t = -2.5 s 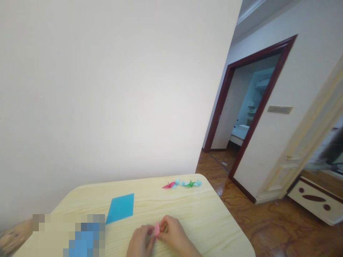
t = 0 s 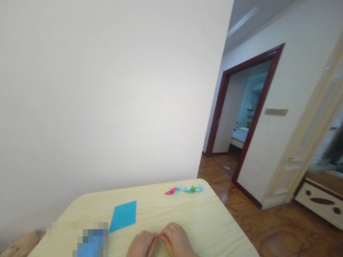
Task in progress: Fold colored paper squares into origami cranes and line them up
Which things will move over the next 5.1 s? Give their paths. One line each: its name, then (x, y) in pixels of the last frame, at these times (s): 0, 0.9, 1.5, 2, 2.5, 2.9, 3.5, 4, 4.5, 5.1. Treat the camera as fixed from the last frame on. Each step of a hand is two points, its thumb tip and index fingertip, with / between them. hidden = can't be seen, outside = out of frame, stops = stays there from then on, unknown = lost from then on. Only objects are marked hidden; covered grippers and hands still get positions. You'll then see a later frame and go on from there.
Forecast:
light pink origami crane: (159, 237) (162, 252) (162, 252) (160, 250) (164, 248) (164, 249) (164, 247) (164, 246) (166, 247) (167, 245)
left hand: (158, 240)/(160, 238) (160, 249)/(162, 251) (162, 253)/(162, 252) (162, 256)/(163, 250) (164, 253)/(164, 253) (165, 256)/(166, 252) (161, 243)/(162, 245) (162, 244)/(165, 239) (160, 251)/(169, 241) (163, 249)/(169, 239)
right hand: (163, 238)/(160, 238) (164, 242)/(163, 244) (162, 247)/(161, 250) (161, 248)/(164, 249) (165, 247)/(167, 249) (167, 249)/(167, 250) (168, 242)/(167, 244) (168, 239)/(168, 242) (171, 240)/(172, 235) (175, 252)/(170, 246)

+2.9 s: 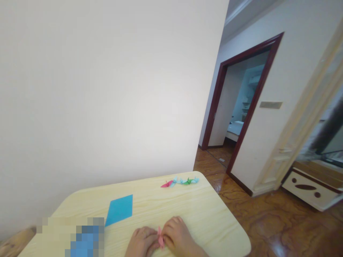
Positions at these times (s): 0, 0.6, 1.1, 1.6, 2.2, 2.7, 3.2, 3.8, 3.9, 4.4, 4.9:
light pink origami crane: (160, 238) (160, 237) (160, 236) (162, 236) (163, 234) (160, 228) (158, 231) (157, 229) (157, 229) (154, 240) (148, 242)
left hand: (161, 245)/(162, 241) (157, 233)/(158, 234) (159, 234)/(161, 229) (156, 240)/(165, 231) (159, 238)/(165, 229) (159, 228)/(160, 232) (160, 227)/(161, 236) (159, 227)/(159, 232) (159, 228)/(159, 232) (157, 227)/(158, 232) (154, 226)/(154, 234)
right hand: (163, 238)/(163, 239) (164, 232)/(163, 233) (164, 229)/(164, 232) (167, 229)/(168, 225) (171, 241)/(166, 235) (162, 225)/(160, 225) (163, 224)/(159, 222) (163, 227)/(159, 227) (162, 227)/(159, 227) (160, 227)/(158, 227) (156, 226)/(153, 230)

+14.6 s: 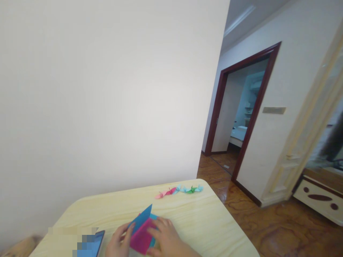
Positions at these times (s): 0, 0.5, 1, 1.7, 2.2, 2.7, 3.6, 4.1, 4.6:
bright blue paper square: (139, 220) (140, 226) (134, 231) (107, 232) (112, 232) (152, 238) (166, 231) stops
magenta paper square: (143, 237) (142, 235) (148, 234) (141, 219) (124, 213) (117, 209) (121, 208) (127, 201) (126, 211)
lighter blue paper square: (152, 232) (151, 228) (153, 233) (138, 240) (112, 224) (128, 222) stops
left hand: (134, 225)/(134, 226) (134, 230)/(134, 229) (126, 231)/(122, 238) (102, 238)/(98, 242) (107, 240)/(105, 242) (153, 248)/(152, 246) (131, 215)/(128, 213) (128, 206)/(126, 210) (129, 223)/(130, 222)
right hand: (147, 256)/(146, 231) (150, 249)/(151, 221) (152, 224)/(154, 217) (148, 225)/(149, 213) (134, 213)/(135, 201) (166, 242)/(158, 239) (177, 239)/(174, 240) stops

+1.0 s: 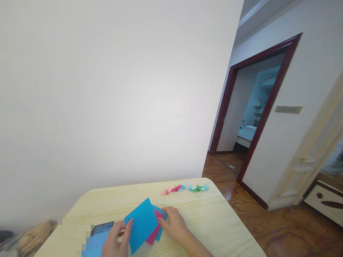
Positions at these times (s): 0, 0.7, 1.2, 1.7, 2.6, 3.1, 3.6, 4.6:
bright blue paper square: (141, 224) (116, 223) (121, 223) (158, 232) (172, 226) (172, 226) (171, 225) (174, 226)
magenta paper square: (155, 228) (148, 213) (131, 206) (125, 202) (128, 201) (133, 195) (133, 204) (131, 207)
lighter blue paper square: (160, 227) (145, 232) (120, 215) (135, 216) stops
left hand: (134, 223)/(130, 229) (112, 229)/(108, 232) (117, 231)/(114, 232) (159, 242)/(158, 240) (138, 208)/(134, 206) (135, 200)/(132, 203) (136, 216)/(136, 215) (172, 229)/(169, 225)
right hand: (158, 219)/(159, 212) (153, 219)/(154, 208) (141, 207)/(141, 195) (172, 237)/(164, 234) (183, 235)/(179, 236) (183, 234)/(180, 236) (181, 234)/(178, 235) (185, 231)/(180, 227)

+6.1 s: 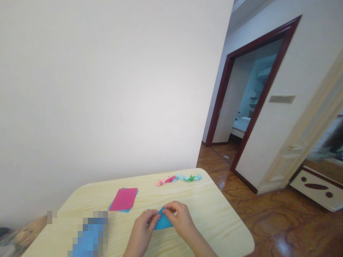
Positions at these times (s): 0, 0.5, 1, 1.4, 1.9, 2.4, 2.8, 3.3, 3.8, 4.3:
bright blue paper square: (163, 220) (164, 220) (164, 215) (163, 214) (160, 215) (157, 220) (160, 217) (160, 218) (162, 220) (160, 230)
left hand: (160, 214)/(161, 217) (160, 215)/(162, 216) (155, 220)/(154, 222) (155, 219)/(150, 216) (150, 219)/(148, 216) (149, 225)/(157, 220) (154, 239)/(163, 225) (163, 242)/(165, 225) (162, 227)/(165, 223) (160, 220)/(163, 216)
right hand: (164, 210)/(163, 209) (164, 209)/(162, 209) (169, 203)/(167, 206) (170, 203)/(169, 206) (165, 205)/(164, 207) (160, 209)/(158, 211) (173, 204)/(169, 207) (178, 225)/(175, 219) (171, 221)/(168, 212) (165, 212)/(165, 211)

